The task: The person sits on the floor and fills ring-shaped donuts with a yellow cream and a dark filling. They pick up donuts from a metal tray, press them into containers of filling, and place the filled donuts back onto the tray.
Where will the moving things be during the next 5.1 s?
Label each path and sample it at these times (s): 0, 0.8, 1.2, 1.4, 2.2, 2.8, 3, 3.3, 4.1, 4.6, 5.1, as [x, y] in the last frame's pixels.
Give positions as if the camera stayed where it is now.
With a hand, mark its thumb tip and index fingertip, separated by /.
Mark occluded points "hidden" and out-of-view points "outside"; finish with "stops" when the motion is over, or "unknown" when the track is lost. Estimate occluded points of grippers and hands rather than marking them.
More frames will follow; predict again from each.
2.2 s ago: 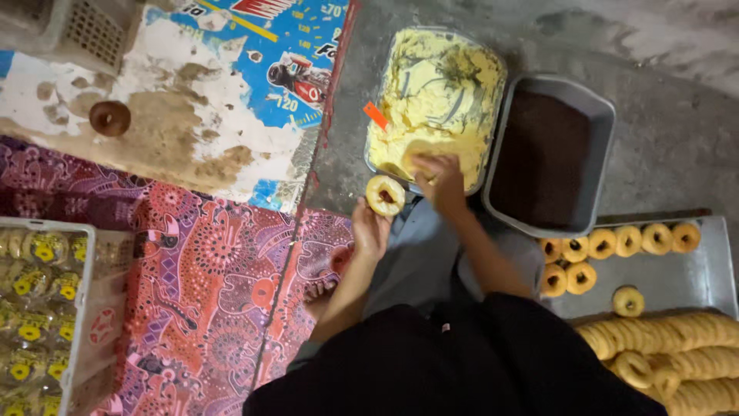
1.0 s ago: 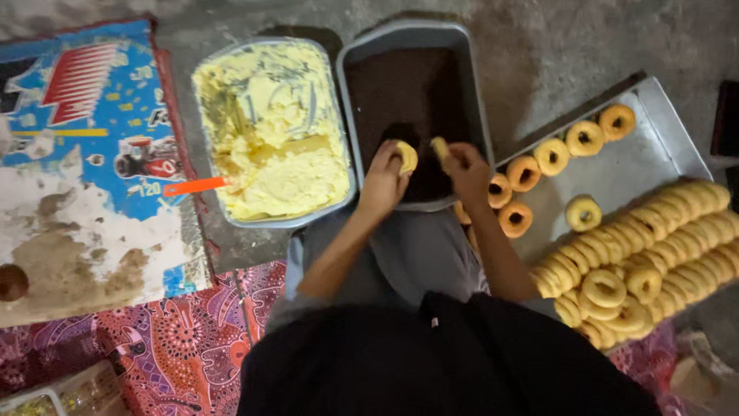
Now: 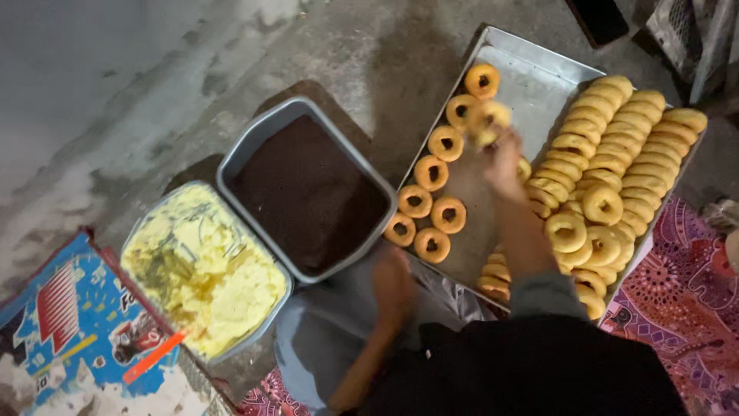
golden ring donut: [490, 120] [512, 68] stops
golden ring donut: [523, 170] [523, 170] [523, 170] [523, 170] [531, 213] [323, 395] [334, 395] [297, 389] [287, 384] [289, 383] [326, 309]
golden ring donut: hidden hidden hidden hidden hidden outside outside [222, 395] [230, 404] outside [293, 293]
left hand: [402, 258]/[403, 267] [427, 239]/[421, 235] [421, 238]/[418, 237] [419, 241]/[415, 241] [407, 266]/[408, 261] [335, 394]/[333, 371] [322, 397]/[333, 377] [290, 400]/[297, 375] [283, 395]/[285, 369] [288, 396]/[289, 369] [317, 317]/[325, 297]
right hand: [489, 123]/[488, 121] [527, 93]/[519, 95] [475, 102]/[475, 92] [497, 140]/[496, 135] [520, 205]/[539, 187] [358, 380]/[358, 367] [299, 357]/[295, 348] [287, 343]/[272, 337] [275, 359]/[260, 351] [279, 391]/[263, 377] [336, 247]/[334, 237]

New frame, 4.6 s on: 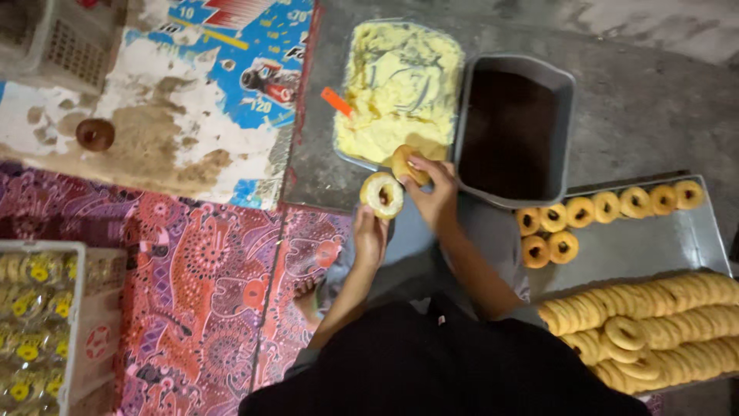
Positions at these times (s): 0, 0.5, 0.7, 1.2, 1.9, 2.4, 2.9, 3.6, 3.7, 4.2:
golden ring donut: [382, 195] [444, 180] [490, 145] [483, 151] hidden hidden hidden hidden hidden hidden
golden ring donut: [409, 165] [500, 137] [529, 144] [513, 133] [610, 189] [603, 235] stops
golden ring donut: [625, 334] [625, 334] [625, 334] [625, 334] [625, 334] [619, 262] [507, 207] [390, 232] [392, 239] [380, 203]
golden ring donut: hidden hidden hidden hidden hidden hidden [510, 225] [399, 222] [396, 217] [415, 147]
left hand: [366, 205]/[375, 191] [428, 178]/[442, 172] [485, 156]/[481, 150] [475, 142]/[487, 142] [497, 119]/[497, 101] [485, 128]/[486, 113] [509, 206]/[515, 193] [381, 223]/[394, 208] [387, 222]/[396, 210] [357, 202]/[381, 192]
right hand: [398, 187]/[405, 165] [507, 142]/[513, 135] [520, 157]/[527, 148] [526, 145]/[539, 128] [611, 193]/[617, 195] [620, 257]/[652, 274] [521, 233]/[531, 217] [405, 240]/[408, 210] [402, 243]/[399, 216] [409, 167]/[404, 158]

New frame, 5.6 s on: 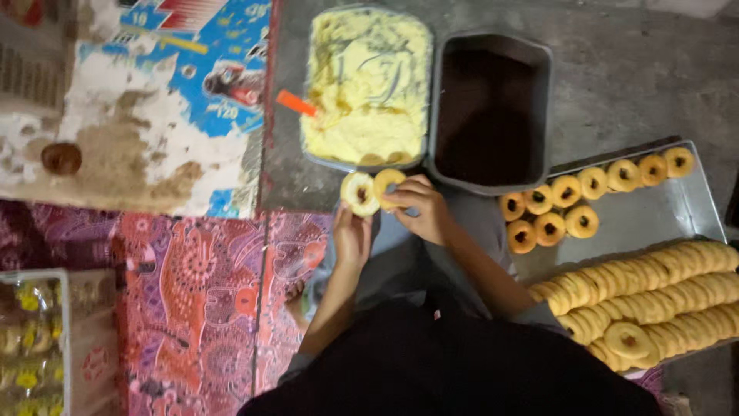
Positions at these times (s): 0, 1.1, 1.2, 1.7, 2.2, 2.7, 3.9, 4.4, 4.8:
golden ring donut: [360, 193] [473, 148] [489, 145] hidden hidden hidden hidden hidden hidden
golden ring donut: [390, 188] [501, 128] [512, 133] [650, 171] [603, 245] stops
golden ring donut: [627, 340] [627, 340] [627, 340] [627, 340] [645, 283] [578, 224] [333, 234] [335, 223] [325, 230]
golden ring donut: hidden hidden hidden hidden hidden hidden [370, 178] [365, 172] [328, 212]
left hand: [347, 202]/[356, 186] [461, 140]/[474, 138] [472, 139]/[482, 141] [453, 142]/[444, 125] [461, 140]/[459, 126] [480, 205]/[487, 199] [321, 237]/[338, 225] [332, 235]/[343, 219] [320, 228]/[332, 213]
right hand: [390, 214]/[383, 197] [506, 138]/[525, 123] [512, 147]/[520, 136] [631, 178]/[636, 176] [618, 285]/[658, 294] [540, 241]/[563, 231] [371, 198]/[364, 182] [364, 203]/[355, 187] [353, 226]/[341, 212]

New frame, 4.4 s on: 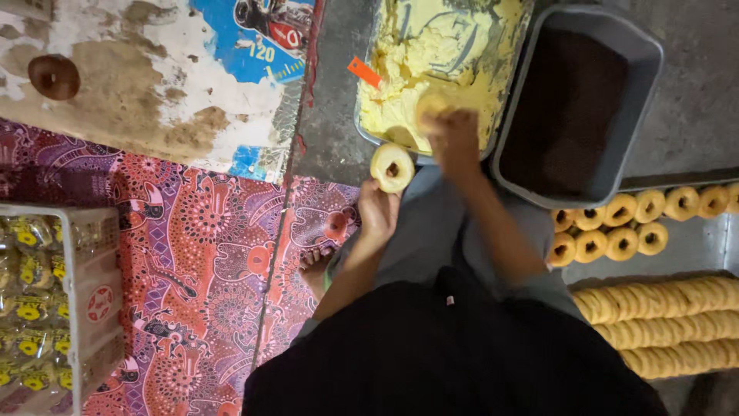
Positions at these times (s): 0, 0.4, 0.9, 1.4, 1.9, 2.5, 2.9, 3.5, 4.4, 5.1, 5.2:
golden ring donut: [391, 169] [384, 176] [436, 156] [612, 68] [601, 95] hidden hidden hidden hidden hidden hidden
golden ring donut: [434, 112] [392, 156] [477, 139] [602, 98] [609, 87] [727, 147] [672, 225] stops
golden ring donut: hidden hidden hidden hidden hidden hidden hidden [478, 219] [361, 178] [361, 178] [367, 172]
golden ring donut: hidden hidden hidden hidden hidden hidden hidden [513, 229] [398, 129] [368, 156] [396, 138]
left hand: [375, 179]/[387, 162] [365, 170]/[378, 155] [397, 163]/[410, 152] [521, 107]/[520, 99] [513, 102]/[524, 103] [520, 82]/[528, 88] [558, 98]/[572, 53] [471, 192]/[491, 194] [330, 171]/[356, 160] [343, 166]/[363, 155] [346, 171]/[361, 157]
right hand: [421, 149]/[415, 128] [407, 173]/[399, 156] [448, 174]/[449, 154] [577, 125]/[579, 112] [564, 111]/[590, 95] [695, 148]/[706, 145] [565, 225]/[591, 212] [513, 225]/[517, 206] [393, 154]/[387, 144] [384, 167]/[376, 148] [387, 170]/[384, 144]

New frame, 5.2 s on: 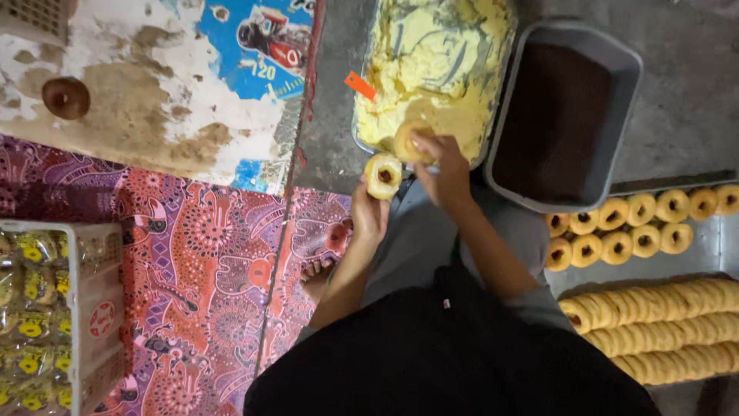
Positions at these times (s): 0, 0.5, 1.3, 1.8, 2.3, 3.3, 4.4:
golden ring donut: [383, 176] [405, 171] [379, 174] [524, 138] [525, 136] hidden hidden
golden ring donut: [415, 142] [420, 172] [400, 156] [565, 135] [550, 122] [701, 232] [701, 232]
left hand: [363, 175]/[377, 161] [398, 188]/[401, 178] [363, 183]/[374, 165] [516, 147]/[514, 139] [521, 124]/[536, 118] [540, 118]/[542, 88] [327, 194]/[343, 187]
right hand: [406, 173]/[405, 148] [419, 190]/[427, 167] [412, 183]/[406, 166] [575, 149]/[585, 140] [578, 136]/[604, 118] [672, 218]/[691, 212] [376, 194]/[375, 173]

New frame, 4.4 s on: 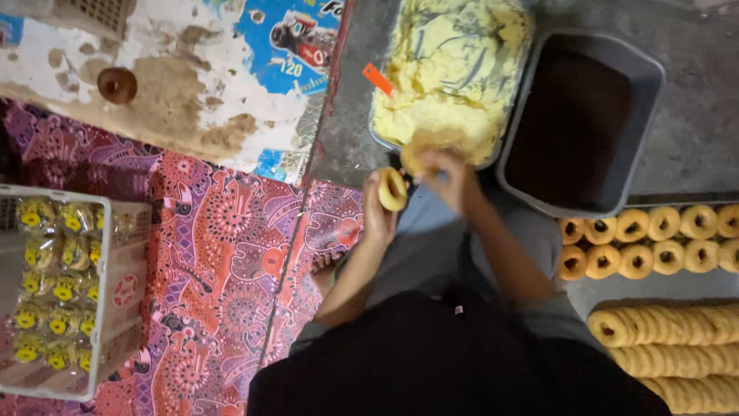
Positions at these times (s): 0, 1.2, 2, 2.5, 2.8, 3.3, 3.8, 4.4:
golden ring donut: [391, 188] [389, 176] [547, 142] [517, 139] [585, 142] hidden hidden hidden
golden ring donut: [419, 158] [430, 123] [595, 141] [558, 124] [617, 144] outside outside outside
left hand: [371, 176]/[385, 171] [371, 171]/[387, 160] [539, 146]/[536, 139] [507, 125]/[524, 122] [537, 127]/[527, 110] [535, 113]/[533, 94] [551, 116]/[547, 92] [532, 170]/[535, 151]
right hand: [419, 177]/[421, 156] [417, 159]/[412, 144] [595, 154]/[598, 145] [558, 139]/[584, 122] [612, 162]/[608, 159] outside outside [585, 259]/[599, 250]

